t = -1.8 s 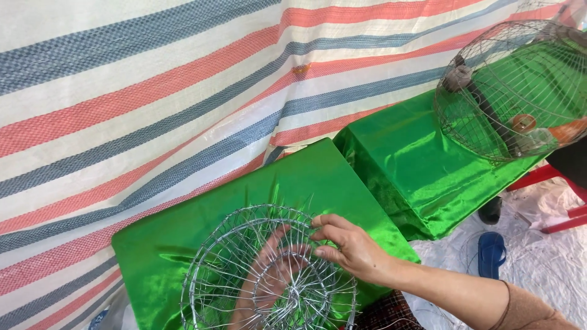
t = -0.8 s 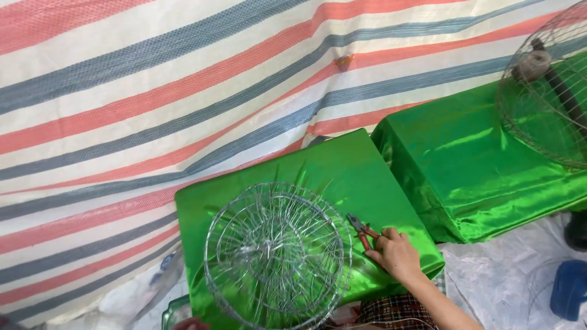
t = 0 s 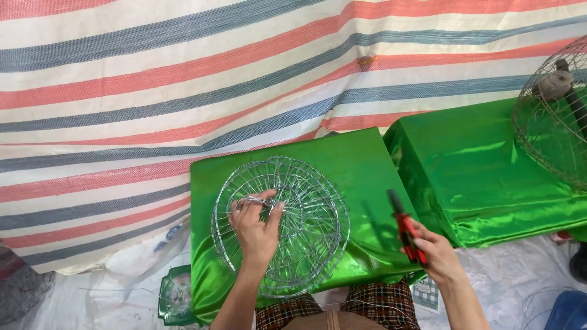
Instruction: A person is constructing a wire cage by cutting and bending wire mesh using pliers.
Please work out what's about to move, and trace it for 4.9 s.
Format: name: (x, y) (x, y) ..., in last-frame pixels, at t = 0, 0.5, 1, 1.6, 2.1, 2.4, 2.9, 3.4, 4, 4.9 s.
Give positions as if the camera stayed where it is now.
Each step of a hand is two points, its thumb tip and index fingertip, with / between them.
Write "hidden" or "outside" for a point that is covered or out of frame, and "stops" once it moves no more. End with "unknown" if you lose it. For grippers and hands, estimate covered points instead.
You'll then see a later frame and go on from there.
silver wire cage with hook: (280, 225) (278, 216) (279, 211) (279, 211) (279, 208) (284, 215) (280, 214) (285, 222) stops
red and black pliers: (405, 229) (388, 246) (367, 251) (371, 250) (366, 253) (365, 253) (357, 246) (347, 239) (333, 229) (339, 232)
left hand: (284, 204)/(274, 193) (290, 214)/(287, 198) (301, 230)/(299, 213) (307, 234)/(305, 216) (312, 235)/(308, 217) (304, 233)/(303, 214) (299, 224)/(300, 207) (291, 212)/(289, 197) (289, 209)/(289, 198) (286, 208)/(286, 198)
right hand: (413, 241)/(404, 228) (397, 285)/(393, 276) (385, 288)/(375, 277) (385, 277)/(375, 274) (377, 269)/(370, 269) (377, 272)/(369, 275) (371, 273)/(366, 272) (364, 262)/(357, 250) (342, 245)/(350, 243) (320, 216)/(331, 221)

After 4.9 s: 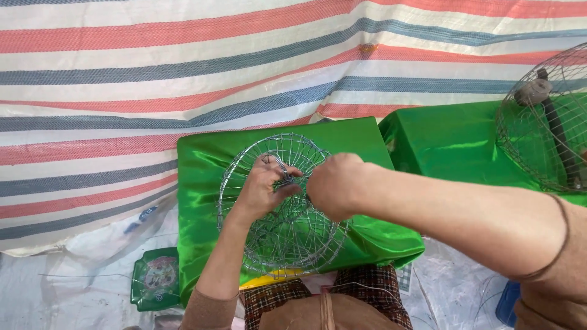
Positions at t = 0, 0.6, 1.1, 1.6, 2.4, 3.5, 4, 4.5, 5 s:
silver wire cage with hook: (284, 204) (287, 202) (291, 201) (286, 203) (287, 213) (282, 231) (279, 230) (281, 228) (281, 223)
red and black pliers: (349, 217) (354, 219) (379, 195) (360, 201) (363, 205) stops
left hand: (302, 190)/(300, 179) (296, 184)/(296, 166) (273, 196)/(267, 174) (214, 248)/(213, 237) (206, 227)/(204, 218) (254, 234)/(268, 234) (318, 222)/(327, 210) (329, 215)/(331, 214) (320, 216)/(331, 216)
right hand: (335, 199)/(346, 205) (372, 239)/(359, 234) (386, 219)/(379, 214) (358, 215)/(368, 211) (348, 222)/(347, 205) (321, 205)/(327, 201) (314, 212)/(322, 208) stops

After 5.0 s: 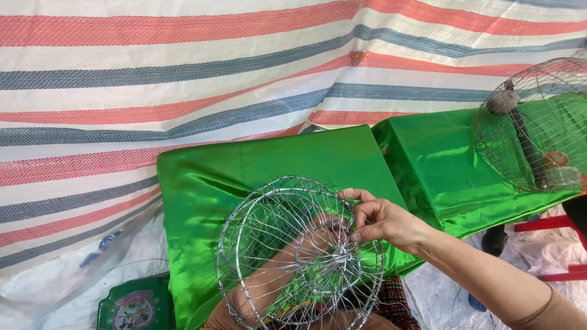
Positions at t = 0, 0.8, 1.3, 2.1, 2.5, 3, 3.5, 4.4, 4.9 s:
silver wire cage with hook: (300, 254) (296, 259) (295, 269) (285, 236) (285, 237) (313, 246) (329, 251) (310, 243) (299, 233)
left hand: (337, 239)/(344, 237) (313, 237)/(338, 242) (226, 301)/(237, 286) (186, 223)/(204, 222) (183, 222)/(200, 223) (162, 244)/(159, 241) (346, 262)/(342, 244) (324, 266)/(315, 257) (239, 264)/(214, 246)
right hand: (351, 241)/(359, 234) (348, 238)/(345, 225) (389, 244)/(371, 220) (356, 245)/(355, 237) (345, 244)/(347, 238) (364, 241)/(358, 238) (354, 257)/(351, 250) (363, 215)/(361, 203) (348, 195)/(344, 194)

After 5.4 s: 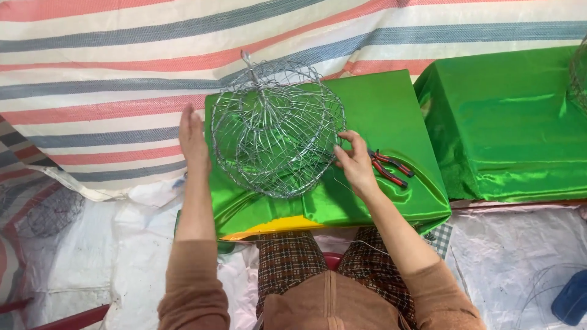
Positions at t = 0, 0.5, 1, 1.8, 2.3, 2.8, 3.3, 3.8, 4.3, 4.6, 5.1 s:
silver wire cage with hook: (278, 128) (279, 126) (277, 106) (282, 98) (287, 94) (290, 92) (291, 96) (292, 92) (284, 84) (281, 84) (273, 82)
left hand: (196, 116)/(191, 110) (283, 196)/(252, 183) (278, 159)/(251, 133) (261, 136)/(267, 121) (262, 136)/(253, 109) (257, 148)/(244, 129) (292, 166)/(277, 152) (279, 154)/(281, 153) (247, 134)/(248, 133) (236, 134)/(239, 132) (236, 139)/(239, 137)
right hand: (335, 148)/(339, 138) (331, 180)/(332, 173) (325, 176)/(323, 168) (296, 152)/(309, 137) (289, 141)/(321, 125) (303, 136)/(325, 123) (303, 137)/(331, 125) (308, 132)/(326, 123) (341, 131)/(345, 121) (327, 144)/(328, 137) (291, 149)/(313, 131)

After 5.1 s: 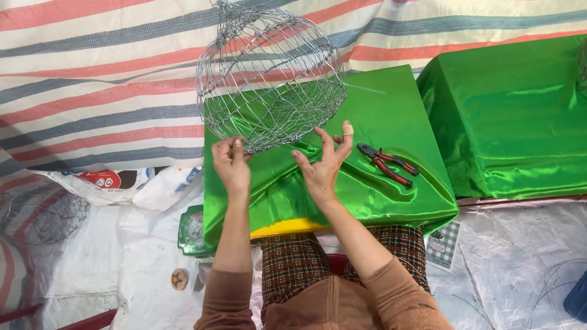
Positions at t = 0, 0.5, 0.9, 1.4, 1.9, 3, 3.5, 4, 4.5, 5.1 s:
silver wire cage with hook: (271, 81) (266, 85) (267, 86) (264, 91) (270, 95) (268, 102) (268, 104) (266, 105) (267, 107) (274, 111)
left hand: (236, 140)/(238, 138) (250, 151)/(254, 147) (250, 155)/(254, 151) (241, 160)/(245, 155) (242, 163)/(246, 159) (232, 169)/(237, 165) (233, 174)/(238, 168) (242, 169)/(225, 156) (276, 145)/(262, 140) (290, 152)/(282, 147)
right hand: (292, 149)/(314, 130) (282, 129)/(312, 115) (290, 130)/(311, 123) (306, 132)/(316, 125) (301, 141)/(316, 130) (310, 156)/(330, 142) (302, 153)/(318, 146) (288, 164)/(312, 153) (291, 157)/(311, 151) (309, 159)/(322, 158)

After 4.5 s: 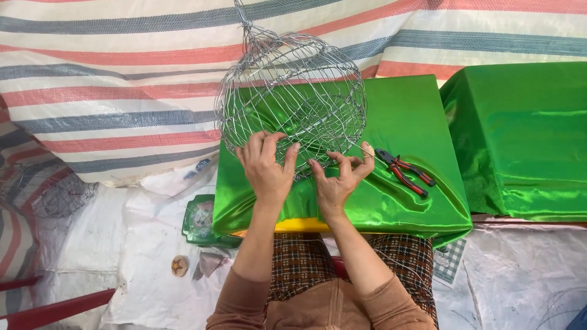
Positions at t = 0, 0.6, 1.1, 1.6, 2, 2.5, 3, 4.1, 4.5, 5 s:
silver wire cage with hook: (291, 105) (297, 109) (296, 116) (286, 113) (282, 110) (282, 109) (279, 88) (269, 71) stops
left hand: (297, 144)/(283, 137) (309, 152)/(302, 146) (297, 157)/(288, 161) (263, 142)/(254, 152) (254, 138)/(244, 147) (276, 142)/(254, 120) (292, 113)/(288, 96) (288, 108)/(282, 81) (295, 103)/(293, 100) (300, 87)/(306, 66)
right hand: (309, 157)/(330, 153) (327, 160)/(340, 161) (344, 174)/(346, 170) (329, 163)/(332, 152) (310, 161)/(321, 152) (309, 161)/(319, 153) (302, 135)/(311, 123) (283, 134)/(282, 114) (297, 136)/(293, 125) (296, 131)/(295, 124)

